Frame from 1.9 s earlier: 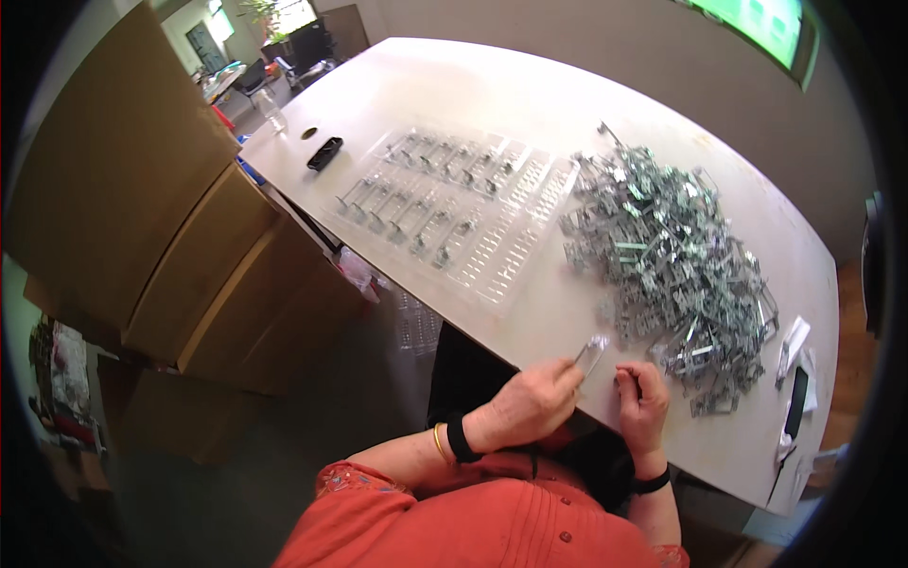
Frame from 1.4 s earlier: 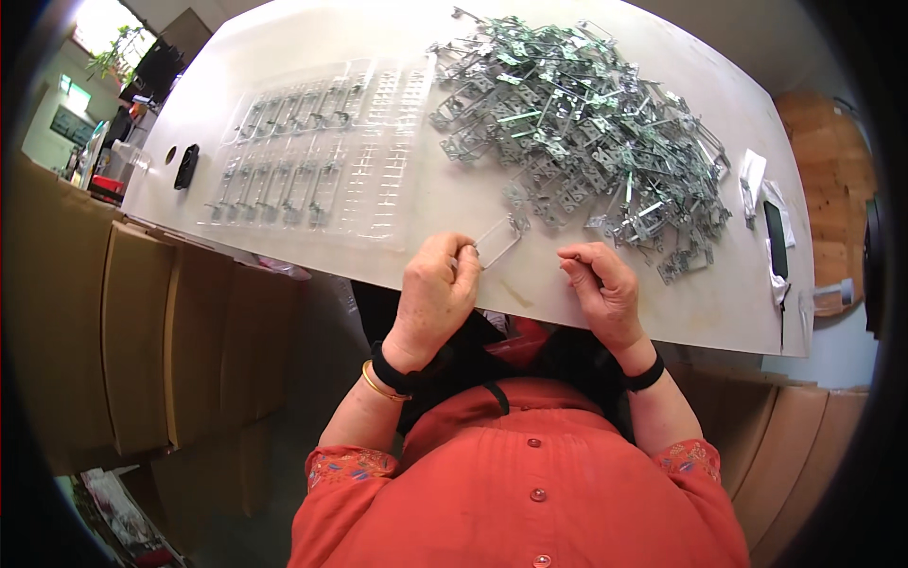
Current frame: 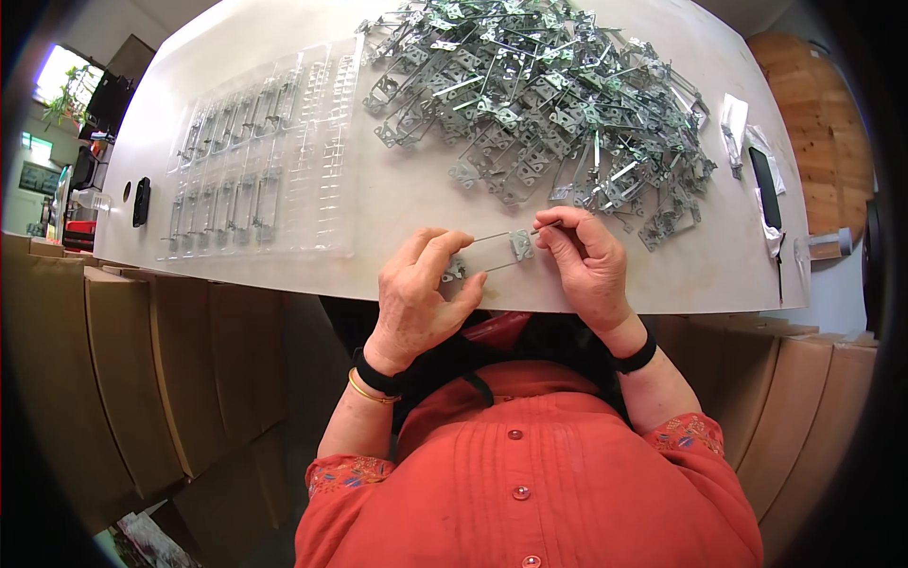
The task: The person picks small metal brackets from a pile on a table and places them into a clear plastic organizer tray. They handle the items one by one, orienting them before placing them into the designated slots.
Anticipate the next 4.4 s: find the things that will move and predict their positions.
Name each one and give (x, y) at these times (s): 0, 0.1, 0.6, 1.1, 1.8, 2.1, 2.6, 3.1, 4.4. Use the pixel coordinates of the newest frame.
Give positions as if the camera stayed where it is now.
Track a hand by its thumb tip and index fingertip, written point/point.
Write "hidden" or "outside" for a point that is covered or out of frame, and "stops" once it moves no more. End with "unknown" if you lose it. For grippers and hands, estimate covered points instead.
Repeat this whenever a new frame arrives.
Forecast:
thin metal gauge pin: (541, 227) (540, 228) (537, 229) (537, 229) (534, 230) (536, 237) (533, 239) (531, 237) (529, 250)
left hand: (475, 275)/(467, 241) (475, 276)/(468, 241) (475, 281)/(472, 241) (474, 280)/(472, 242) (476, 278)/(470, 240) (471, 272)/(464, 235) (471, 270)/(463, 232) (473, 271)/(463, 233) (461, 243)/(441, 211)
right hand: (545, 231)/(542, 217) (543, 232)/(542, 219) (538, 236)/(538, 224) (537, 236)/(539, 225) (540, 234)/(538, 225) (543, 235)/(541, 227) (539, 238)/(537, 230) (533, 238)/(536, 232) (520, 260)/(528, 256)

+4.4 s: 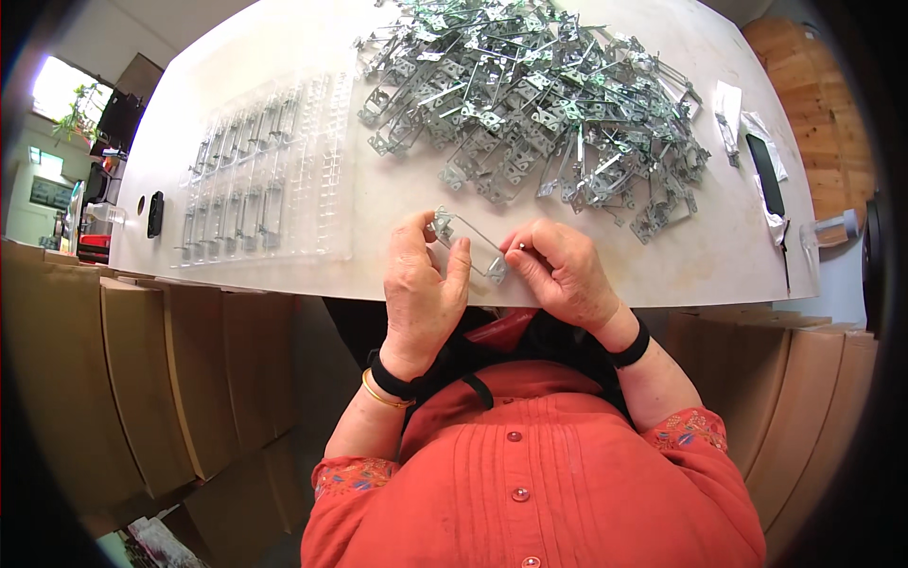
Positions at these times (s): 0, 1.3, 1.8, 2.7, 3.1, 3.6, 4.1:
small metal bracket: (468, 247) (473, 250) (474, 254) (483, 266) stops
left hand: (454, 244)/(433, 214) (487, 263)/(465, 216) (472, 272)/(460, 218) (481, 279)/(478, 238) stops

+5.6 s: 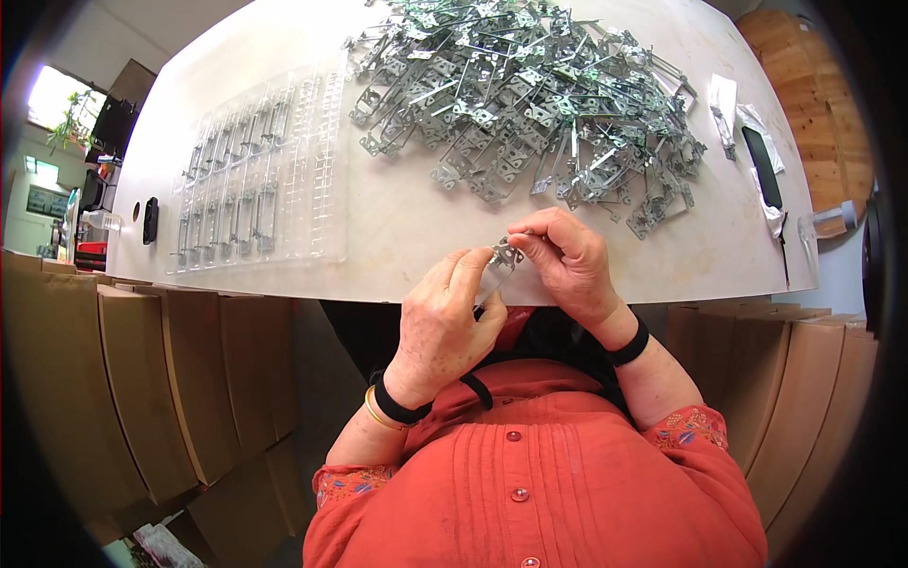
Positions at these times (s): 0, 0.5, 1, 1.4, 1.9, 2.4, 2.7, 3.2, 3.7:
small metal bracket: (494, 274) (501, 268) (511, 262) (484, 260) (431, 257) (429, 258) (433, 258) (276, 204) (292, 204)
thin metal gauge pin: (511, 236) (522, 235) (525, 242) (532, 232) (529, 234) (529, 236) (531, 236) stops
left hand: (485, 292)/(489, 253) (495, 289)/(493, 252) (498, 282)/(492, 243) (486, 267)/(472, 228) (432, 279)/(402, 257) (413, 280)/(399, 263) (408, 273)/(405, 274) (269, 227)/(268, 235) (287, 216)/(284, 225)
right hand: (515, 239)/(517, 231) (528, 230)/(530, 226) (534, 237)/(530, 232) (545, 223)/(543, 221) (538, 225)/(538, 223) (537, 226)/(537, 224) (541, 226)/(541, 225) stops

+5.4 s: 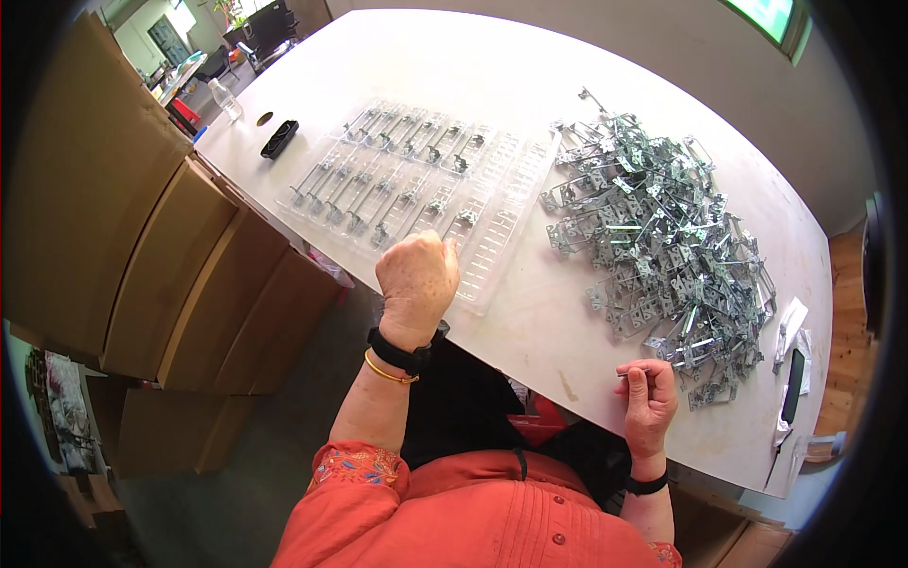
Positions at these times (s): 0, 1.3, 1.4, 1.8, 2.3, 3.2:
thin metal gauge pin: hidden (621, 374) (621, 374) (621, 374) (620, 375) (602, 376)
left hand: (452, 245)/(438, 254) (432, 247)/(442, 234) (431, 249)/(442, 234) (432, 255)/(446, 241) (388, 235)/(397, 213) (569, 271)/(573, 250)

